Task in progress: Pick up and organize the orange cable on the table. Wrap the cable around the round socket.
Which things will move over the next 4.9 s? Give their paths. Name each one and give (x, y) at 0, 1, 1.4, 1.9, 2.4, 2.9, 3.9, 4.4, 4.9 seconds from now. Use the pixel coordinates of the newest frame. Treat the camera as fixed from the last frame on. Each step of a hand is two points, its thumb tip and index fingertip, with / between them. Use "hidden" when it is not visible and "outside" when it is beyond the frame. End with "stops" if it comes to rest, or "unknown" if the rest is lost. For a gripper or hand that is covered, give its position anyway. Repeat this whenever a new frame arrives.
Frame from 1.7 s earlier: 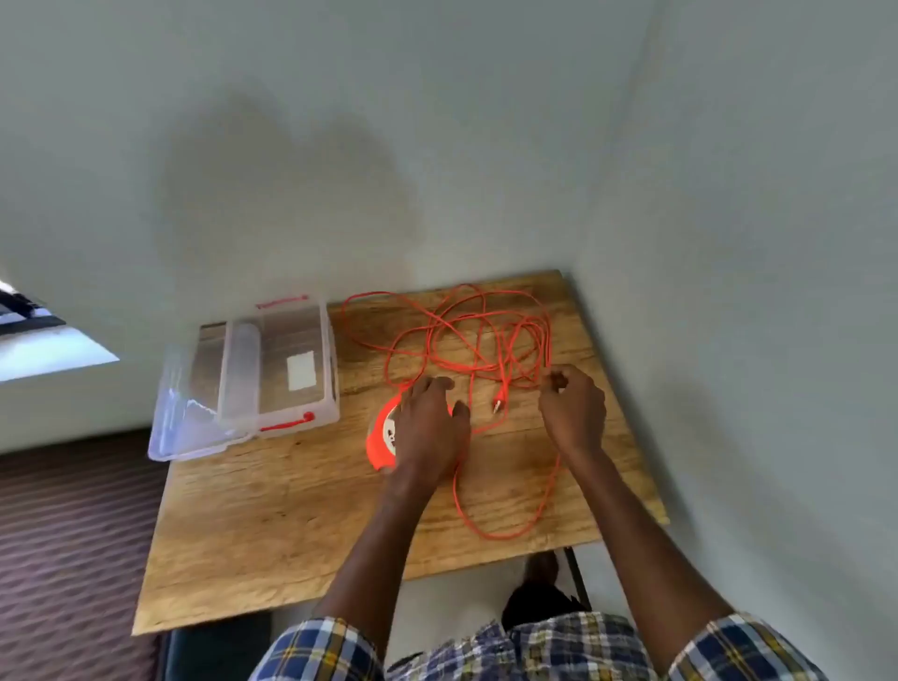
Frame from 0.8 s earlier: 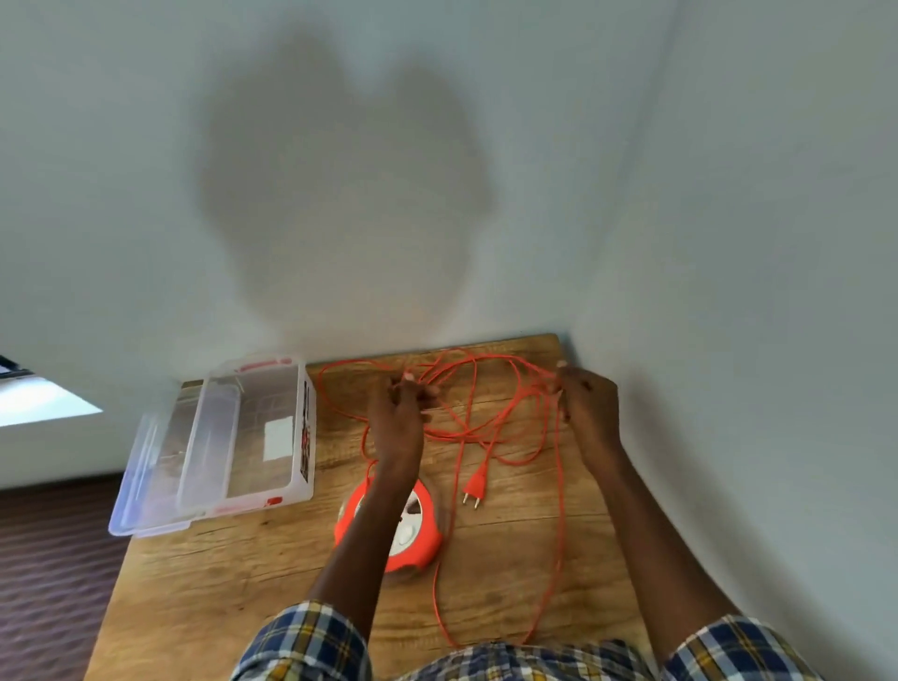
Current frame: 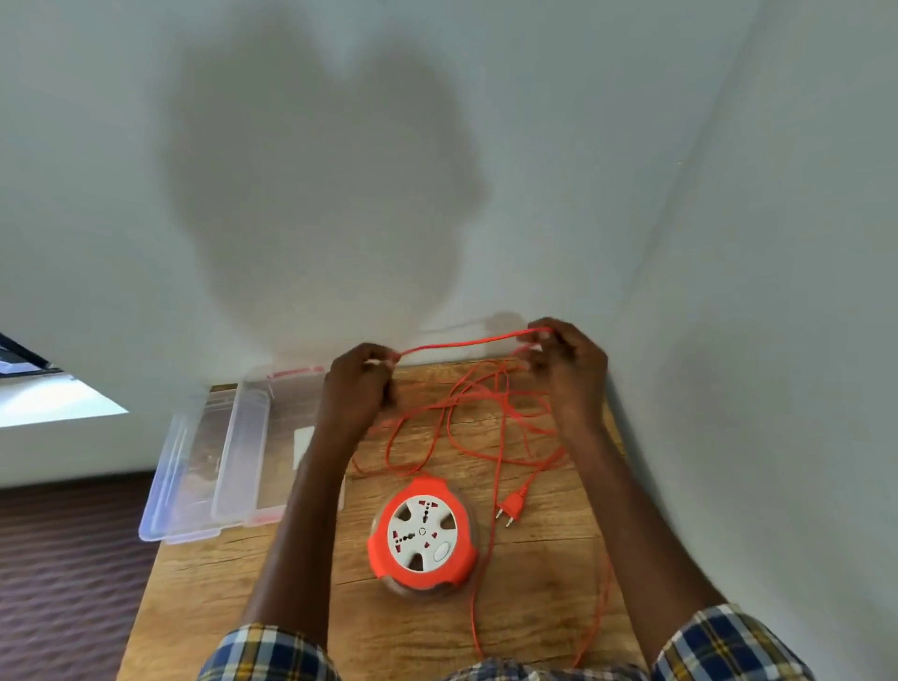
orange cable with plug: (484, 410) (493, 409) (513, 420) (518, 394) (525, 386) (507, 410) (489, 504) stops
round orange and white socket reel: (422, 535) (422, 535) (422, 535) (422, 535) (422, 535) (422, 535) (413, 556) (382, 384) (371, 413)
left hand: (385, 368)/(401, 358) (341, 331)/(338, 317) (306, 367)/(306, 335) (552, 476)/(540, 428) (517, 408)/(520, 420) (401, 355)/(416, 354) (412, 526)/(386, 531) (335, 360)/(377, 353) (281, 371)/(399, 348)
right hand: (539, 337)/(529, 333) (537, 386)/(541, 378) (630, 353)/(622, 362) (548, 305)/(532, 312) (542, 430)/(549, 405) (550, 439)/(547, 431) (434, 545)/(454, 536) (410, 414)/(407, 418) (407, 413)/(429, 379)

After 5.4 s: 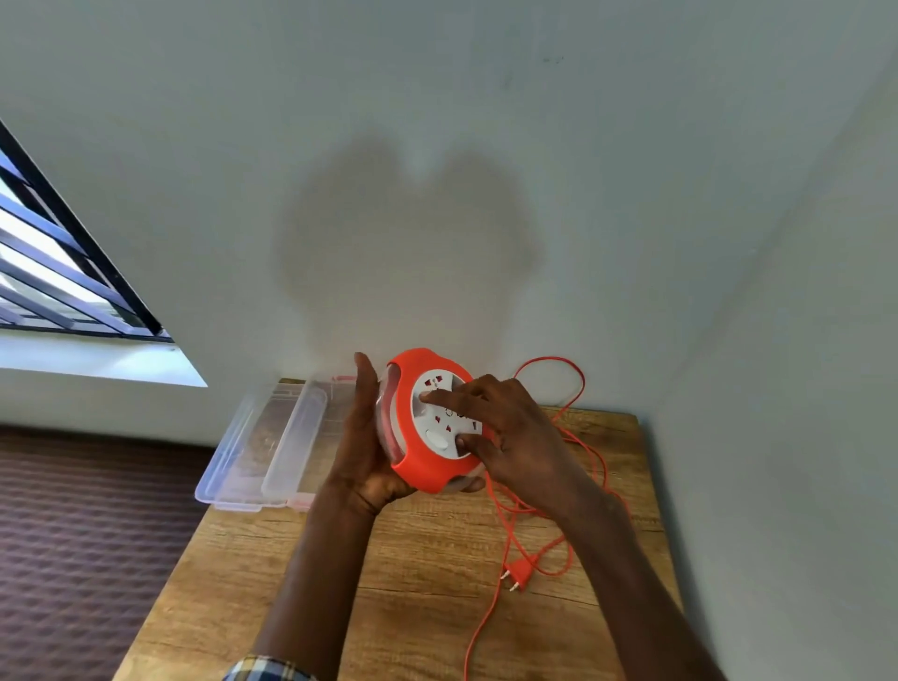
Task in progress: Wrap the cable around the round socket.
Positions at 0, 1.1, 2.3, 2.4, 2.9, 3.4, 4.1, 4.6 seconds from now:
round orange and white socket reel: (432, 418) (464, 408) (465, 414) (466, 416) (456, 417) (462, 420) stops
left hand: (385, 353)/(464, 372) (437, 345)/(483, 379) (441, 355)/(484, 380) (444, 356)/(485, 382) (433, 358)/(477, 388) (435, 360)/(484, 387) (449, 367)/(488, 401) (450, 359)/(492, 391)
right hand: (464, 436)/(432, 386) (476, 438)/(464, 387) (463, 388)/(486, 391) (465, 396)/(491, 389) (464, 445)/(458, 393) (484, 426)/(493, 391) (469, 407)/(479, 410) (474, 446)/(472, 395)

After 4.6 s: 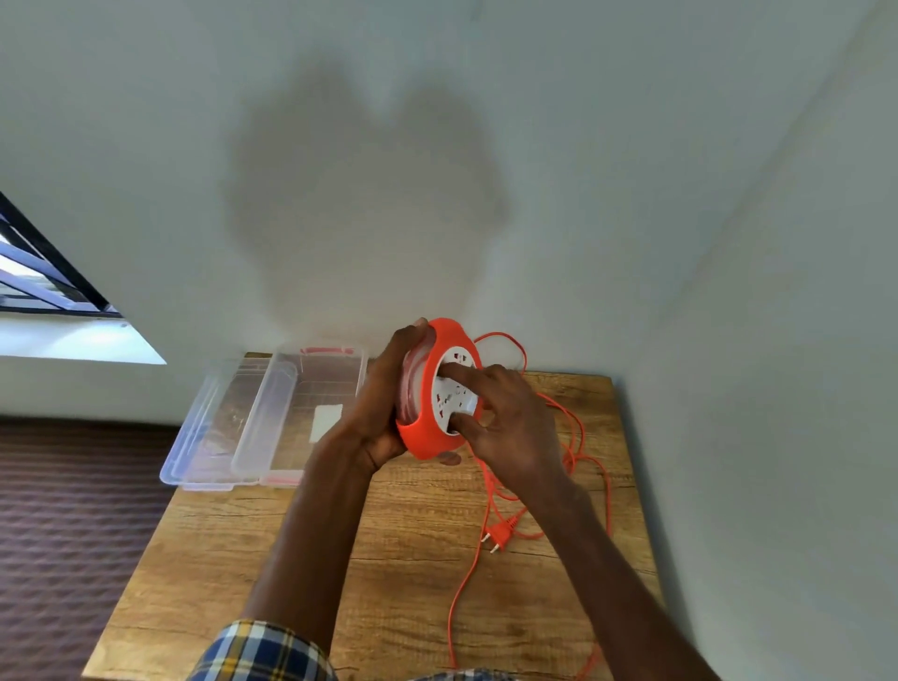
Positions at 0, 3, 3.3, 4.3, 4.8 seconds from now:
orange cable with plug: (568, 449) (568, 449) (507, 449) (505, 430) (537, 431)
round orange and white socket reel: (441, 388) (451, 377) (420, 373) (373, 380) (277, 360)
right hand: (451, 416)/(448, 364) (439, 387)/(477, 354) (512, 367)/(503, 366) (481, 376)/(477, 376) (633, 453)/(624, 436)

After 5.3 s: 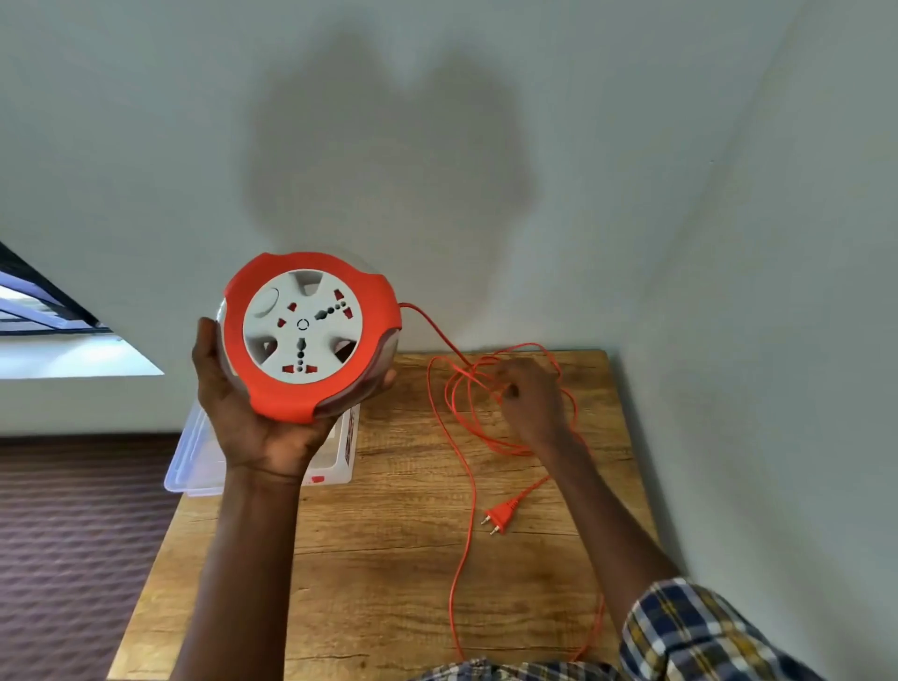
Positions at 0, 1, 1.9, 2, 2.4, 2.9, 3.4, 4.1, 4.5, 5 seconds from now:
orange cable with plug: (484, 407) (495, 403) (492, 385) (445, 406) stops
round orange and white socket reel: (307, 334) (311, 340) (260, 320) (283, 311) (334, 320) (374, 313) (402, 316) (422, 322) (422, 331) (427, 330)
left hand: (249, 321)/(315, 302) (253, 325)/(324, 303) (204, 313)/(277, 284) (217, 296)/(294, 268) (261, 296)/(337, 279) (320, 247)/(388, 268) (363, 253)/(416, 281) (394, 259)/(441, 295) (392, 266)/(439, 302) (401, 265)/(444, 297)
right hand: (511, 395)/(491, 373) (490, 443)/(494, 435) (557, 339)/(565, 303) (517, 318)/(503, 288) (358, 360)/(336, 310) (389, 340)/(366, 273) (428, 317)/(429, 282) (422, 304)/(453, 289) (440, 362)/(420, 313) (422, 309)/(451, 297)

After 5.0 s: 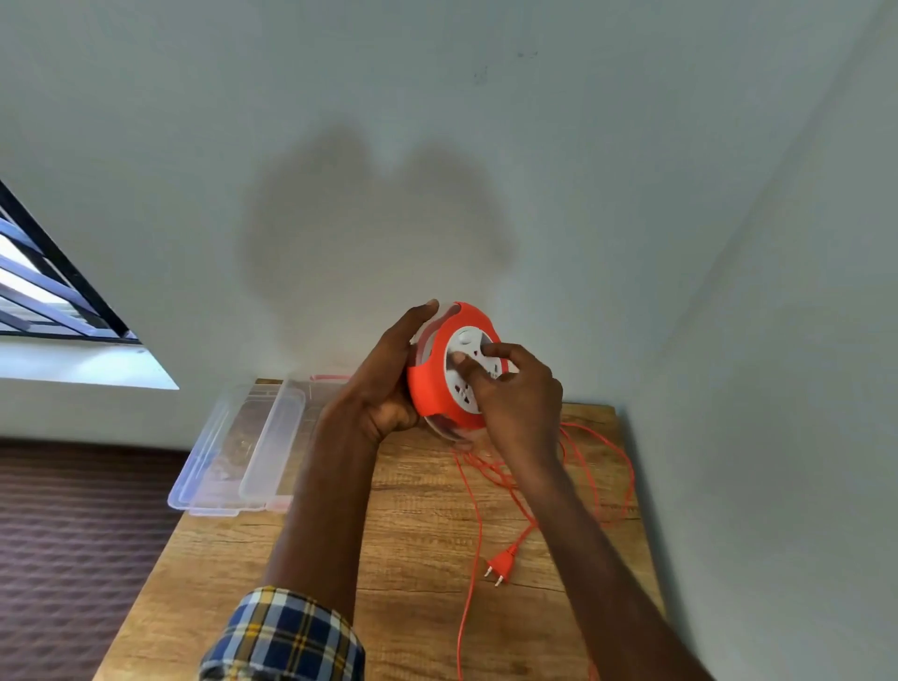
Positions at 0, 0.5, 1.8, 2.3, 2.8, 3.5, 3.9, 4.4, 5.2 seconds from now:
orange cable with plug: (505, 480) (505, 480) (524, 450) (499, 472) stops
round orange and white socket reel: (457, 371) (448, 348) hidden (319, 334) (388, 365) (427, 356) (428, 368) (436, 358) (428, 377)
left hand: (441, 309)/(474, 342) (418, 289)/(462, 317) unknown
right hand: (457, 351)/(482, 343) (493, 365)/(489, 334) (650, 450)/(654, 436) (539, 365)/(539, 336) (419, 398)/(383, 352) (454, 385)/(443, 332) (462, 387)/(425, 353) (447, 387)/(438, 331) (440, 398)/(426, 337)

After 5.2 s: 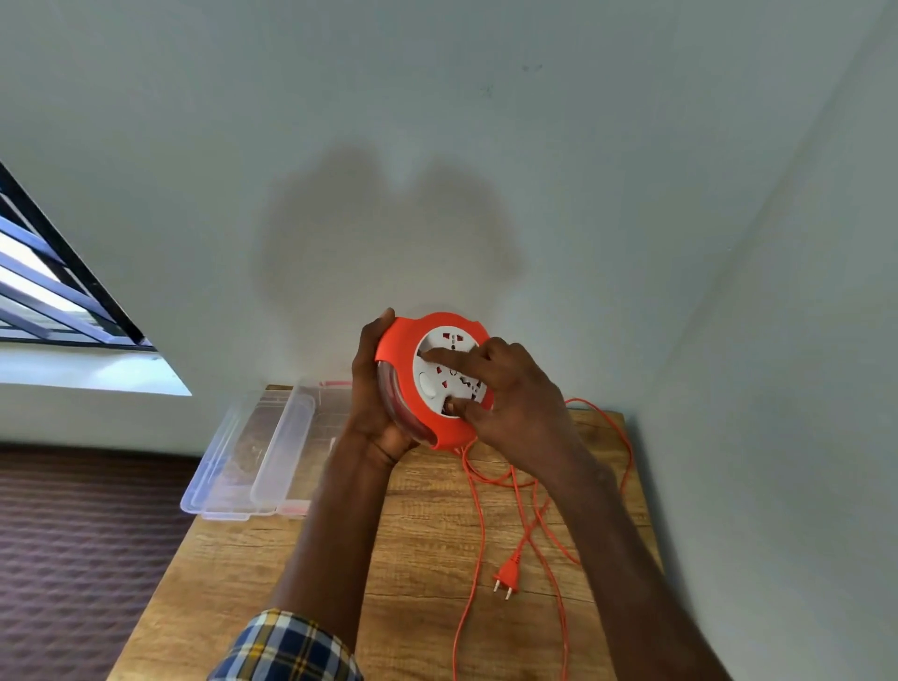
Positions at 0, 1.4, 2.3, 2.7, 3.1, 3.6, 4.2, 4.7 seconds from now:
orange cable with plug: (512, 480) (512, 480) (512, 480) (512, 480) (487, 499) (505, 454) stops
round orange and white socket reel: (436, 381) (432, 303) (459, 322) (443, 332) (401, 334) (328, 293) (417, 329) (437, 331)
left hand: (395, 317)/(455, 328) (384, 219)/(455, 249) (428, 260)/(479, 280) (409, 276)/(457, 290) (360, 290)/(419, 295) (270, 284)/(338, 256) (375, 272)/(432, 282) (409, 277)/(457, 292)
right hand: (448, 401)/(434, 341) (453, 338)/(424, 282) (483, 298)/(490, 305) (506, 345)/(517, 334) (430, 416)/(427, 436) (507, 334)/(504, 332) (454, 344)/(414, 306) (436, 320)/(456, 291)

